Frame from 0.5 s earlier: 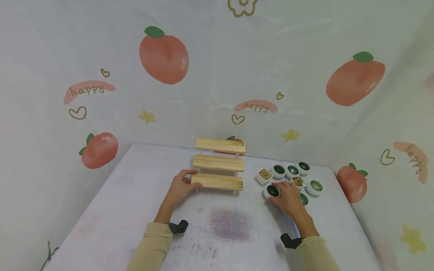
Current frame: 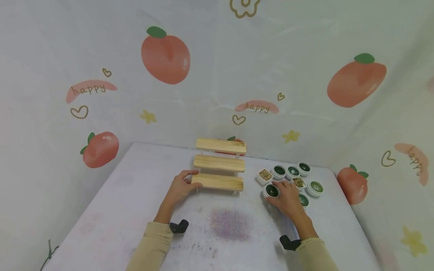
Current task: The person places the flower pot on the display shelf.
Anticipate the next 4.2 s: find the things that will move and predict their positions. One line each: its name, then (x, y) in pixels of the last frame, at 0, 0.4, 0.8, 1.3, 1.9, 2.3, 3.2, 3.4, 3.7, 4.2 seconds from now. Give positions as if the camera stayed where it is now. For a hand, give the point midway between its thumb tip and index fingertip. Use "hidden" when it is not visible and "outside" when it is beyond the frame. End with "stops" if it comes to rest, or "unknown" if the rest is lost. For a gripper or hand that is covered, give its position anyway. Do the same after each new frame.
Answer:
round white pot with dark green succulent: (271, 192) (267, 187) (258, 182) (244, 178) (224, 175) (212, 176) (201, 176) stops
right hand: (269, 191) (263, 187) (254, 182) (241, 178) (221, 176) (210, 177) (198, 177) (198, 177) (198, 177) (210, 178)

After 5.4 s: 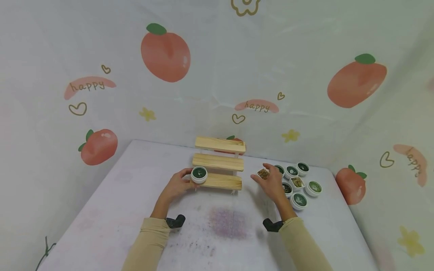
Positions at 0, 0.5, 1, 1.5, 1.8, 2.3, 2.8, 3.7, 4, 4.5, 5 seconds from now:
square white pot with tan pebbles: (263, 175) (262, 175) (262, 174) (261, 170) (256, 166) (242, 167) (226, 171) (218, 175) stops
right hand: (257, 171) (260, 174) (261, 174) (260, 169) (252, 166) (240, 167) (224, 171) (215, 176) (217, 175) (233, 172) (259, 174)

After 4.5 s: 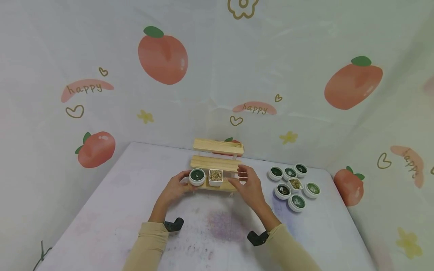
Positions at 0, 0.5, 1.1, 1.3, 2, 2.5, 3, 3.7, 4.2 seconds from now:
round white pot with dark succulent and white specks: (282, 191) (282, 191) (282, 191) (282, 191) (282, 191) (280, 185) (267, 177) (245, 176) (235, 178)
right hand: (231, 173) (257, 176) (281, 186) (282, 188) (281, 190) (279, 184) (265, 177) (242, 177) (233, 178)

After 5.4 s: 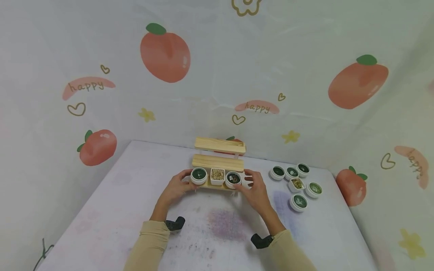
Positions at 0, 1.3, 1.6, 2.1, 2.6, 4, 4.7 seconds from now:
round white pot with pale green succulent: (298, 202) (298, 202) (298, 202) (298, 201) (298, 201) (255, 168) (229, 160)
right hand: (238, 179) (291, 191) (292, 196) (295, 200) (295, 200) (252, 169) (226, 160)

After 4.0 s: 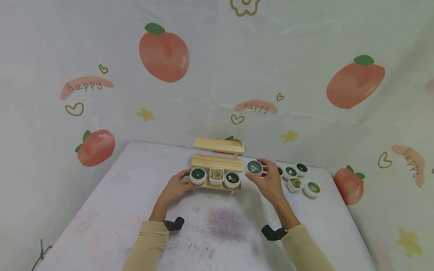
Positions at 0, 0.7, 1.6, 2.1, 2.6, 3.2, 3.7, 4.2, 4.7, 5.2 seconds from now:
round white pot with pale green succulent: (254, 168) (228, 159) (202, 156) stops
right hand: (250, 168) (225, 159) (199, 156) (199, 156) (205, 156) (238, 155) (265, 166) (272, 170) stops

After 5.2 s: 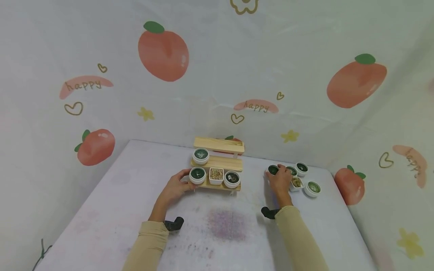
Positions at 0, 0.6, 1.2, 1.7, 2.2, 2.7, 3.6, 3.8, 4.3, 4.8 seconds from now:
round white pot with dark green succulent: (273, 171) (270, 167) (256, 158) (239, 154) (222, 154) (218, 157) stops
right hand: (273, 170) (268, 165) (252, 156) (237, 154) (220, 153) (216, 156) (222, 158) (231, 157) (256, 160) (281, 166)

